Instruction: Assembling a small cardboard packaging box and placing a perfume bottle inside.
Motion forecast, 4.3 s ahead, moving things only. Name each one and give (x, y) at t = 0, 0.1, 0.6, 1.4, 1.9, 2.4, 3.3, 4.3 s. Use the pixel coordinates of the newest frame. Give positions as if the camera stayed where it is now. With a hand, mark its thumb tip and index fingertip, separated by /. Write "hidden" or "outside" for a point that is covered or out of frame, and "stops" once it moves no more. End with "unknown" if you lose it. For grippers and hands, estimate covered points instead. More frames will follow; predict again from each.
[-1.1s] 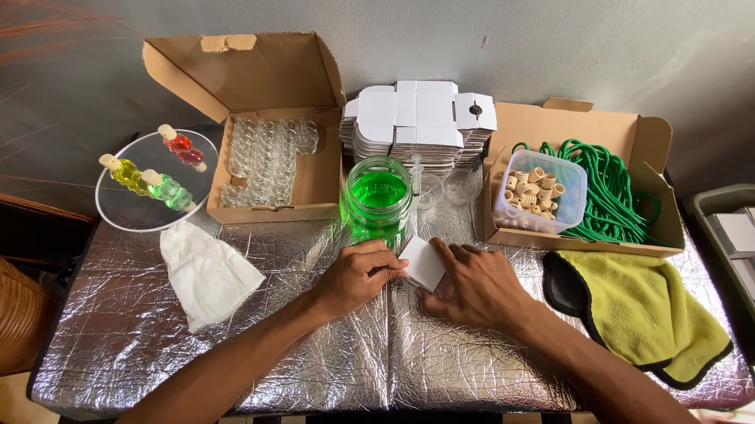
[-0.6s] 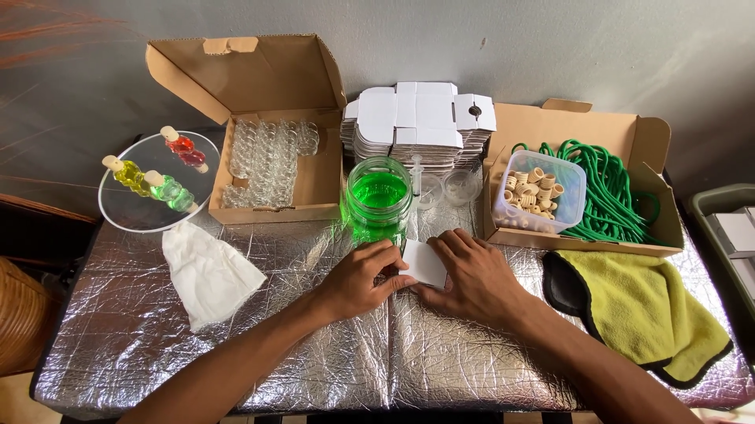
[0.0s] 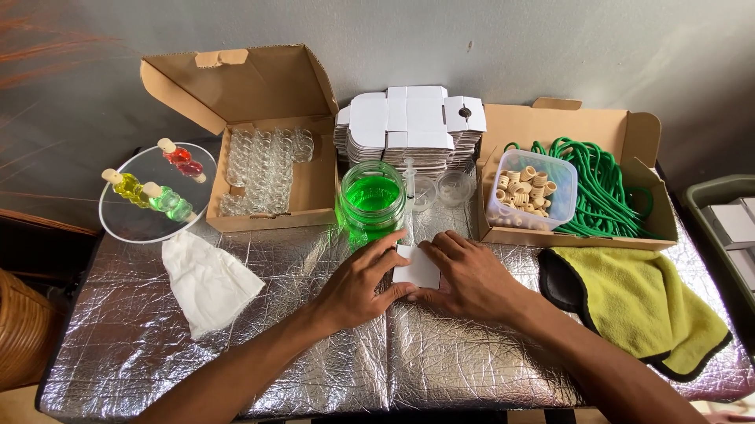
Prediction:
small white cardboard box: (416, 269) (417, 272) (414, 274) (416, 283) (603, 164) outside outside outside
left hand: (413, 286)/(408, 268) (414, 292)/(412, 264) (411, 295)/(402, 267) (394, 262)/(401, 256) (406, 275)/(408, 258) (406, 279)/(409, 259) (407, 281)/(410, 259) (408, 289)/(415, 267)
right hand: (409, 296)/(423, 251) (408, 303)/(422, 253) (404, 311)/(417, 255) (408, 314)/(416, 266) (583, 188)/(604, 172) outside (747, 267)/outside outside

